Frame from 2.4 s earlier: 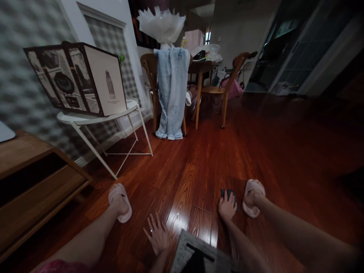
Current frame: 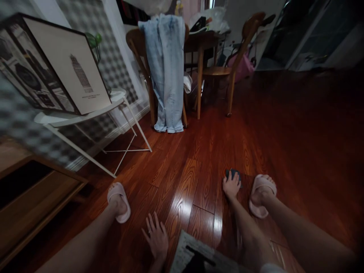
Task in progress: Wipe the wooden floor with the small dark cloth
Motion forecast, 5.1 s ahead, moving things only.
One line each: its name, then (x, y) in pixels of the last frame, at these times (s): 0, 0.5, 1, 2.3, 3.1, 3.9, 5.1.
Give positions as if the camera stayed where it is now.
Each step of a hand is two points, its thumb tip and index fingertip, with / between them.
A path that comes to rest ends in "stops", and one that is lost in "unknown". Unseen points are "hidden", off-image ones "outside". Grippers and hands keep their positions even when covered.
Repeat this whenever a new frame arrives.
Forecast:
small dark teal cloth: (233, 177) (178, 197) (228, 183) (205, 195) (228, 197) (228, 189) (215, 195)
left hand: (159, 223)/(154, 212) (147, 204)/(141, 196) (132, 189)/(127, 184) (160, 224)/(155, 211) stops
right hand: (226, 178)/(230, 172) (174, 208)/(173, 196) (223, 188)/(222, 180) (197, 197)/(202, 187) (220, 199)/(226, 190) (222, 193)/(225, 185) (209, 199)/(210, 188)

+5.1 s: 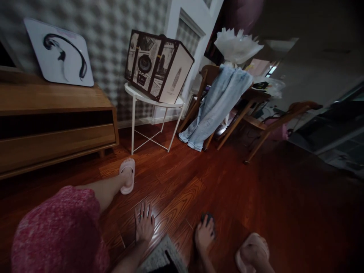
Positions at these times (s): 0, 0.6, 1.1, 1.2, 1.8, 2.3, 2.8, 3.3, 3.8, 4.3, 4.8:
small dark teal cloth: (208, 223) (210, 213) (188, 209) (169, 206) (226, 235) (166, 207) (227, 232) (167, 206) (221, 226) (166, 207) (223, 224)
right hand: (201, 223)/(206, 214) (206, 215)/(208, 207) (181, 213)/(184, 203) (164, 212)/(165, 202) (216, 230)/(220, 221) (162, 216)/(160, 204) (221, 232)/(227, 224) (162, 214)/(162, 203) (216, 226)/(219, 218) (160, 217)/(161, 204) (217, 225)/(220, 217)

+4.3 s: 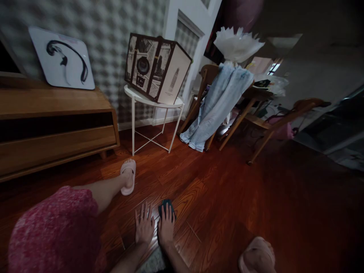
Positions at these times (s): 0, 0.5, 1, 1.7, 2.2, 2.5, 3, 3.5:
small dark teal cloth: (167, 209) (226, 227) (163, 208) (224, 234) (174, 203) (222, 225) (163, 208) hidden
right hand: (161, 218)/(162, 205) (219, 227)/(223, 219) (158, 218)/(157, 206) (212, 226)/(214, 217) (173, 213)/(170, 202) (215, 224)/(220, 217) (160, 220)/(158, 207) unknown

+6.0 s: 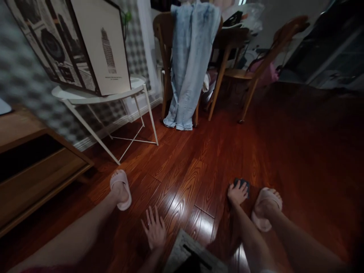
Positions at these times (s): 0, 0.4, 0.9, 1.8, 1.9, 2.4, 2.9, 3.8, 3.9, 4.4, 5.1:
small dark teal cloth: (241, 187) (195, 191) (173, 201) (159, 195) (176, 199) (140, 188) (185, 199) (181, 193) (167, 186) (163, 193) (143, 188)
left hand: (158, 218)/(154, 206) (158, 217)/(154, 206) (162, 211)/(159, 200) (178, 202)/(175, 193) (185, 210)/(183, 198) (147, 192)/(147, 183) (190, 215)/(193, 203) (183, 204)/(187, 195) (170, 195)/(173, 186) (173, 204)/(171, 194) (149, 193)/(149, 184)
right hand: (233, 186)/(239, 181) (187, 196)/(193, 186) (196, 203)/(196, 192) stops

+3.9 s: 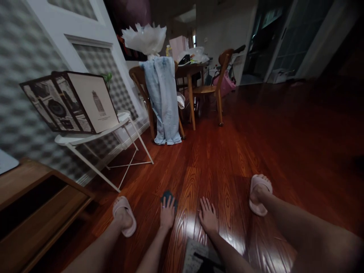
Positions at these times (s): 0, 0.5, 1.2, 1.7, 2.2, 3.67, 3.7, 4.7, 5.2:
small dark teal cloth: (168, 200) (166, 209) (146, 209) (187, 208) (146, 213) (187, 207) (186, 205) (177, 201) (155, 210)
left hand: (173, 208)/(174, 199) (178, 217)/(174, 207) (152, 212)/(151, 203) (194, 222)/(194, 207) (161, 215)/(157, 208) (194, 220)/(193, 208) (190, 218)/(190, 206) (180, 212)/(182, 202) (170, 214)/(165, 208)

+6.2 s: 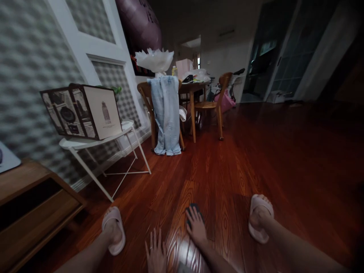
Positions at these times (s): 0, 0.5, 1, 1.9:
small dark teal cloth: (194, 213) (219, 218) (203, 206) (200, 211)
left hand: (155, 231)/(151, 223) (161, 245)/(160, 230) (161, 246)/(160, 230) (164, 254)/(160, 237)
right hand: (190, 225)/(187, 211) (208, 220)/(211, 212) (201, 215)/(197, 206) (201, 220)/(196, 211)

